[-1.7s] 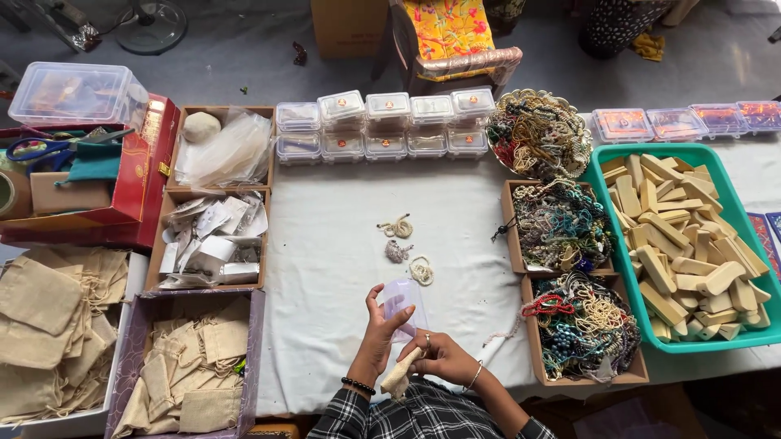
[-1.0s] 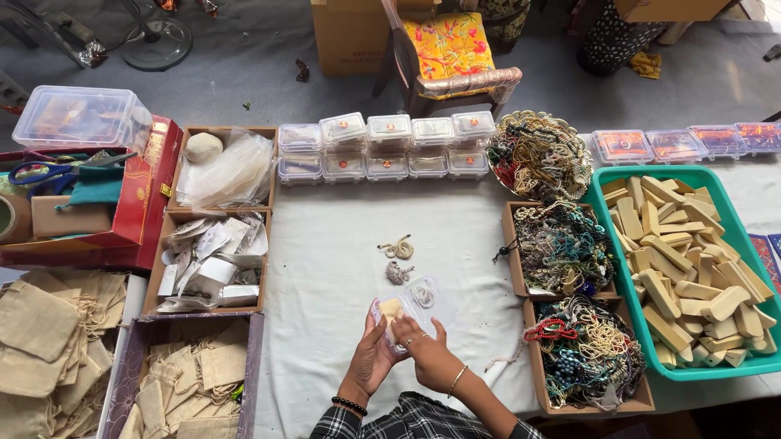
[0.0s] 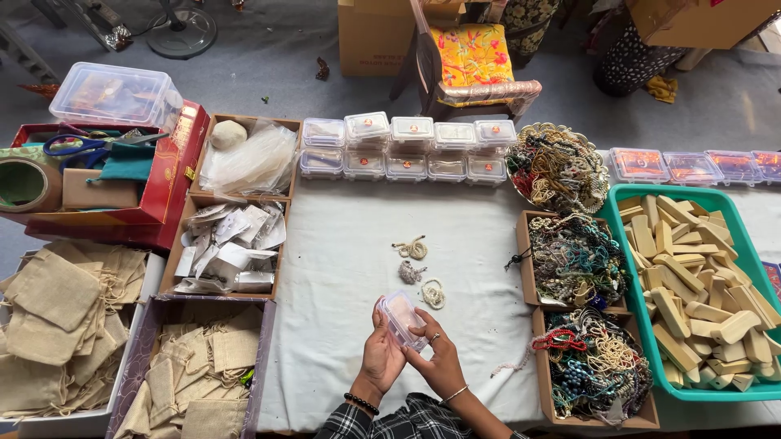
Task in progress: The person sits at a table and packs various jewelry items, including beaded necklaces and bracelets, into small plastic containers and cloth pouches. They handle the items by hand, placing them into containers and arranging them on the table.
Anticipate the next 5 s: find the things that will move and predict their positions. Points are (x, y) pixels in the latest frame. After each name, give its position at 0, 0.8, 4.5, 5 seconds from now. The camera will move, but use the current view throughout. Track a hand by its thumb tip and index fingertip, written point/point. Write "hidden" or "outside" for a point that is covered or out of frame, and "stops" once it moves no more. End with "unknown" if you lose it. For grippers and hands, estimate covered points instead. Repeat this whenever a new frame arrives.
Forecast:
clear plastic container: (403, 322) (402, 313) (320, 121) (320, 121)
left hand: (381, 314)/(388, 296) (386, 306)/(386, 286) (439, 413)/(434, 340) unknown
right hand: (405, 350)/(412, 334) (408, 340)/(411, 317) (413, 389)/(405, 313) (414, 380)/(405, 306)

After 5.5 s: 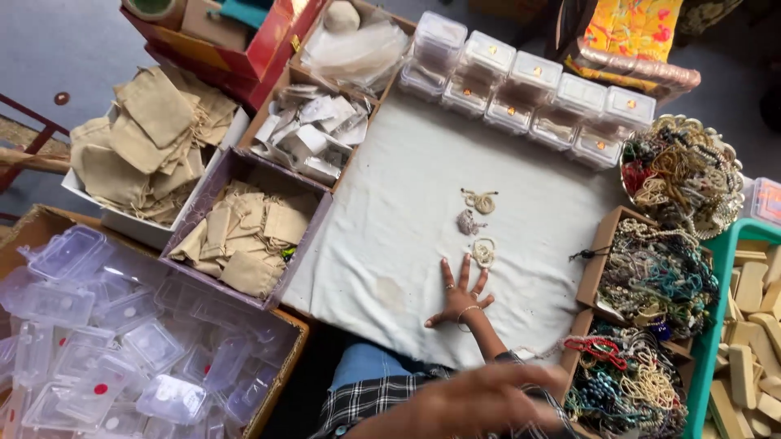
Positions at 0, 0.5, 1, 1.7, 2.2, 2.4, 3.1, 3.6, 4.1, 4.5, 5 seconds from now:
earring packet with white card: hidden hidden hidden (340, 141) (406, 253) (409, 257) (410, 268) (402, 273) (405, 275) (402, 274) (411, 274)
left hand: outside/(476, 396) (273, 272)/(258, 257) (276, 267)/(255, 239) (335, 153)/(345, 152) (398, 260)/(400, 247) (388, 247)/(405, 250) (391, 241)/(414, 228) (382, 241)/(401, 229) (391, 244)/(410, 235) (388, 244)/(410, 238) (394, 251)/(424, 247)
right hand: (426, 329)/(443, 261) (430, 340)/(447, 272) (430, 341)/(446, 274) (422, 332)/(440, 284) (425, 271)/(425, 263) (425, 283)/(429, 274) (420, 293)/(420, 287) (417, 290)/(422, 299) (416, 291)/(422, 302) (402, 292)/(414, 275) (406, 293)/(410, 288)

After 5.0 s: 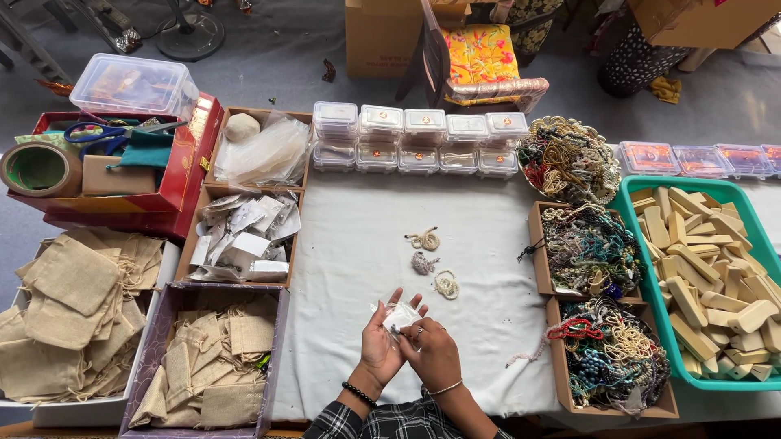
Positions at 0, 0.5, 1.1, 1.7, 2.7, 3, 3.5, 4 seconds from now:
left hand: (376, 303)/(401, 289) (383, 304)/(394, 290) (386, 304)/(397, 291) (385, 304)/(399, 291) (405, 309)/(418, 295) (390, 311)/(404, 292) (417, 325)/(414, 310) (404, 323)/(398, 301)
right hand: (402, 339)/(403, 333) (432, 323)/(437, 298) (419, 343)/(421, 326) (423, 344)/(415, 332) (416, 342)/(419, 332) (434, 349)/(412, 334) (422, 330)/(424, 324) (440, 312)/(442, 299)

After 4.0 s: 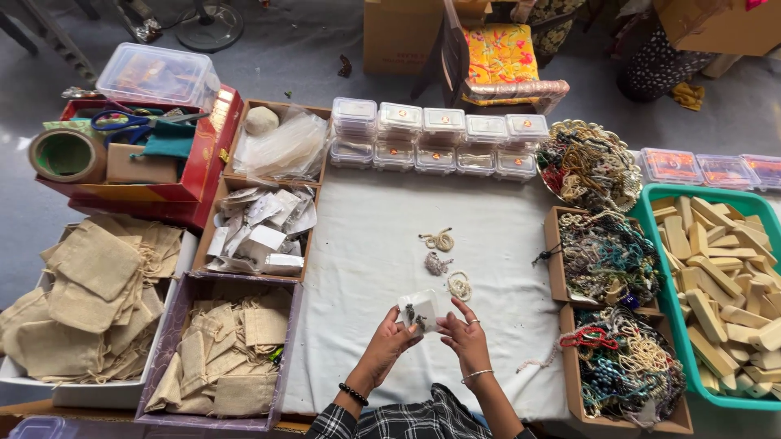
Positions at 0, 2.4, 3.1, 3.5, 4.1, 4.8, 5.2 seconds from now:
earring packet with white card: (419, 312) (294, 259) stops
clear plastic container with round sticker: hidden (322, 403) (420, 289) (420, 305) stops
white beaded necklace: (459, 285) (459, 285) (459, 285) (453, 292) (457, 329) (466, 317) (445, 294)
left hand: (414, 324)/(408, 301) (361, 424)/(326, 417) (416, 334)/(406, 306) (424, 343)/(428, 330) (428, 308)/(445, 309) (417, 309)/(423, 316) (395, 296)/(401, 301)
right hand: (450, 315)/(452, 302) (450, 354)/(443, 356) (458, 320)/(453, 316) (446, 300)/(456, 282) (459, 329)/(456, 324) (511, 304)/(506, 308) (490, 300)/(487, 295)

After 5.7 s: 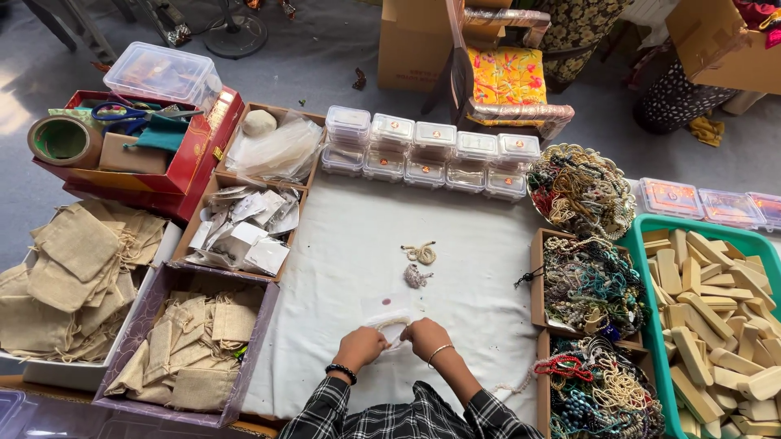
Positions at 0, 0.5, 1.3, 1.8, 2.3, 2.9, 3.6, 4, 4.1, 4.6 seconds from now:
white beaded necklace: (390, 327) (392, 331) (403, 331) (441, 317) (418, 332) (419, 334) (425, 327) (415, 345) (420, 344) (401, 329)
left hand: (388, 340)/(385, 343) (382, 343)/(363, 317) (409, 340)/(408, 325) (392, 334)/(394, 328) (395, 310)/(407, 323) (371, 311)/(378, 321) (385, 310)/(396, 323) (403, 329)/(408, 331) (398, 331)/(397, 332) (340, 307)/(344, 309)
right hand: (415, 339)/(401, 339) (417, 333)/(421, 313) (408, 336)/(406, 332) (491, 307)/(495, 296) (436, 342)/(431, 330) (448, 342)/(449, 332) (442, 348)/(444, 333) (434, 347)/(426, 343) (435, 346)/(431, 338) (449, 363)/(442, 359)

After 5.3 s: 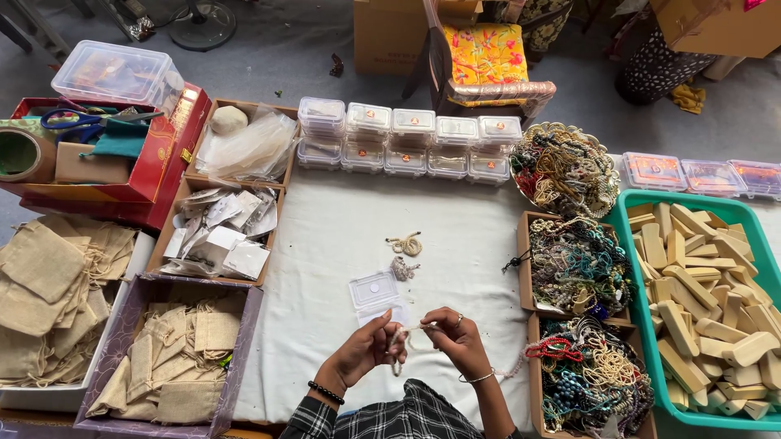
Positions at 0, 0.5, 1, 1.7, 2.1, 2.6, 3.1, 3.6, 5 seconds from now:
white beaded necklace: (402, 341) (413, 315) (411, 326) (407, 320) (413, 337) (409, 330) (405, 326) (421, 297) (408, 326)
left hand: (386, 309)/(402, 340) (362, 303)/(370, 307) (393, 318)/(414, 331) (362, 301)/(399, 319) (389, 313)/(424, 333) (395, 311)/(423, 330) (409, 323)/(408, 328) (269, 189)/(267, 171) (399, 329)/(393, 332)
right hand: (429, 332)/(424, 325) (451, 336)/(451, 334) (424, 341)/(418, 316) (468, 332)/(442, 291) (429, 343)/(410, 306) (414, 336)/(411, 301) (406, 331)/(405, 322) (417, 301)/(423, 304) (404, 340)/(399, 328)

